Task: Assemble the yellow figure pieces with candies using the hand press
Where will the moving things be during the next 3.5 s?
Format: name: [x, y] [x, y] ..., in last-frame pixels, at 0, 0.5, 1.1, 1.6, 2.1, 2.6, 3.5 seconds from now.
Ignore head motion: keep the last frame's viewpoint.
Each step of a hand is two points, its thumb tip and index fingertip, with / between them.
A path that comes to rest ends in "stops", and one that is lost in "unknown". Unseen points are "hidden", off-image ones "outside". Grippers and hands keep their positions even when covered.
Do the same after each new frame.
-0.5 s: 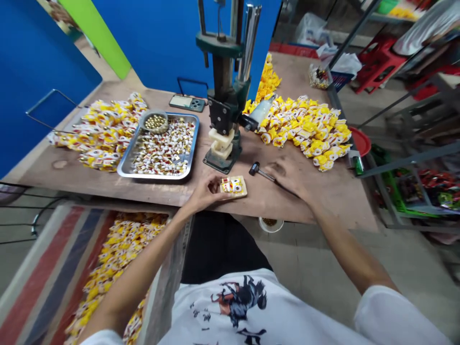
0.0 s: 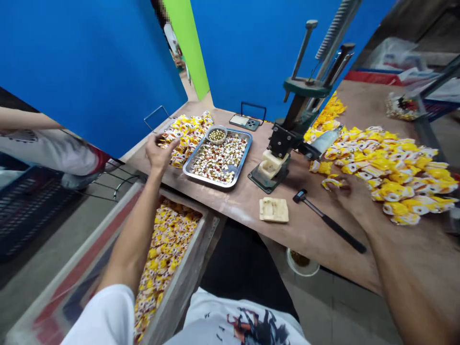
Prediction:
hand press lever with pale sleeve: [323, 143] [323, 143] [323, 143] [323, 143] [298, 165] [323, 141] [323, 141]
yellow and white figure piece: [164, 140] [174, 127] hidden hidden hidden hidden hidden
yellow and white figure piece: [333, 182] [323, 192] [266, 192] [267, 169] [263, 171] [266, 181] [274, 208]
left hand: [182, 138]/[166, 136] [191, 121]/[184, 130] [269, 201]/[255, 189] [275, 174]/[266, 172] [268, 177]/[265, 178] [266, 176]/[253, 180] [235, 163]/[230, 165]
right hand: [327, 182]/[332, 181] [318, 198]/[331, 188] [274, 212]/[290, 189] [348, 150]/[322, 154] [247, 211]/[262, 204] unknown

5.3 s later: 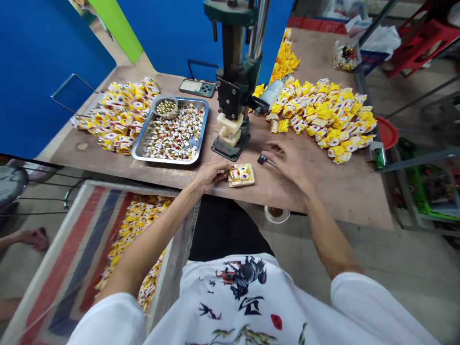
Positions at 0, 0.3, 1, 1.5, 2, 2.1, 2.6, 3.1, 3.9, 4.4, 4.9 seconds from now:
hand press lever with pale sleeve: [272, 93] [272, 93] [272, 93] [272, 93] [272, 93] [272, 93] [272, 93] [272, 93] [272, 93] [252, 92] hidden
yellow and white figure piece: [240, 173] [241, 173] [238, 173] [89, 125] hidden hidden hidden hidden hidden hidden hidden
yellow and white figure piece: [279, 126] [279, 126] [279, 126] [273, 130] [242, 154] [235, 153] [223, 137] [235, 153] [226, 136] [223, 139] [221, 134]
left hand: [233, 167]/[226, 168] [232, 168]/[222, 169] [242, 183]/[237, 169] [114, 121]/[94, 120] [227, 168]/[216, 140] [237, 167]/[228, 148] [230, 142]/[218, 136] [232, 164]/[227, 155] [232, 141]/[221, 137] [226, 146]/[224, 146] [229, 137]/[215, 136]
right hand: [262, 155]/[262, 149] [269, 165]/[268, 161] [275, 157]/[273, 156] [271, 134]/[270, 121] [245, 141]/[248, 153] [236, 139]/[239, 153] [254, 123]/[252, 133] [241, 141]/[237, 148] [271, 116]/[265, 126] [263, 52]/[243, 108] unknown

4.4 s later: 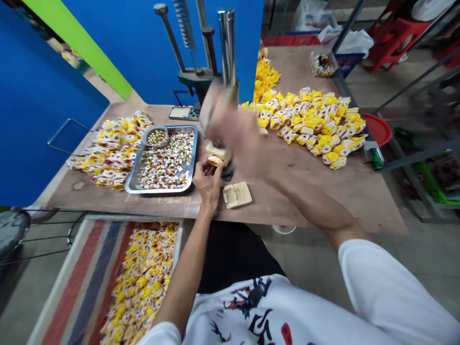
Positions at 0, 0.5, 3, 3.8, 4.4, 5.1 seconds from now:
small black-handled mallet: [282, 184] [282, 184] [282, 184] [282, 184] [271, 177] [280, 185]
hand press lever with pale sleeve: [224, 129] hidden [250, 117] stops
yellow and white figure piece: [214, 161] [210, 159] [233, 203] [234, 196] stops
left hand: [218, 167]/[216, 168] [218, 161]/[205, 161] [216, 184]/[218, 190] [228, 189]/[222, 191] [228, 189]/[219, 194] [231, 206]/[231, 187]

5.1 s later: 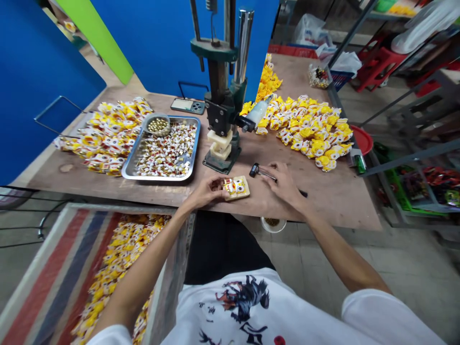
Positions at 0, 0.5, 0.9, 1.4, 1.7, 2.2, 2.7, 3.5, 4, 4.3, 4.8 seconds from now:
hand press lever with pale sleeve: [257, 112] [257, 112] [257, 112] [257, 112] [257, 112] [257, 112] [257, 112] [252, 110] [248, 107] [254, 112] [254, 112]
yellow and white figure piece: [234, 185] [232, 186] [228, 183] [156, 156] [87, 134] hidden hidden hidden hidden hidden hidden
yellow and white figure piece: hidden hidden hidden hidden [286, 136] [265, 135] [217, 166] [214, 153] [212, 152] [221, 176] [236, 187]
left hand: [230, 197]/[230, 180] [232, 195]/[231, 182] [224, 194]/[220, 176] [147, 164]/[150, 160] [111, 130]/[81, 125] [133, 136]/[100, 119] [223, 177]/[215, 168] [220, 158]/[212, 153] [221, 153]/[212, 151] [212, 172]/[209, 179] [235, 182]/[222, 185]
right hand: [262, 176]/[257, 169] [241, 190]/[235, 184] [244, 187]/[239, 174] [262, 167]/[260, 162] [283, 133]/[285, 131] [257, 138]/[263, 136] [225, 181]/[225, 168] unknown

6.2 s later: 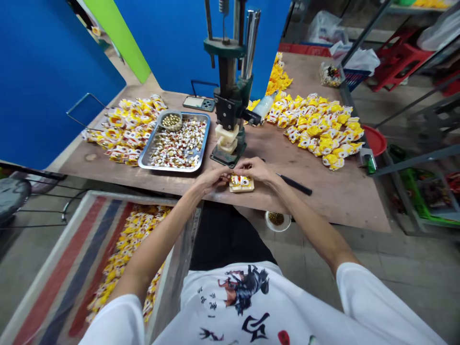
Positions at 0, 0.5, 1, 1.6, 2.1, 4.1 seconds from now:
small black-handled mallet: [286, 179] [281, 174] [267, 179] [286, 175] stops
yellow and white figure piece: [241, 180] [241, 179] [241, 179] [235, 167] [99, 132] hidden
yellow and white figure piece: hidden hidden hidden [295, 133] hidden [221, 143]
left hand: [235, 171]/[229, 173] [234, 171]/[231, 172] [234, 172]/[230, 172] [229, 174]/[223, 163] [128, 129]/[106, 125] [229, 147]/[216, 144]
right hand: [233, 173]/[236, 173] [267, 169]/[270, 166] [265, 175]/[255, 165] [286, 137]/[292, 130] unknown

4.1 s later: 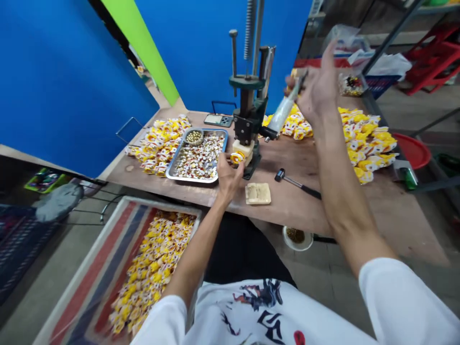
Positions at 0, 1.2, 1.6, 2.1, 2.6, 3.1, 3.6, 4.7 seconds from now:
small black-handled mallet: [302, 187] [302, 187] [302, 187] [302, 187] [302, 187] [302, 187] [287, 191] [304, 189]
yellow and white figure piece: [236, 158] [255, 191] [255, 191] [256, 193] [256, 193] [257, 192] [257, 193] hidden
left hand: [244, 162]/[232, 159] [208, 166]/[209, 168] [227, 164]/[226, 165] [249, 182]/[245, 186] [251, 184]/[242, 186] [250, 185]/[241, 190] [250, 186]/[243, 190] [172, 139]/[157, 132]

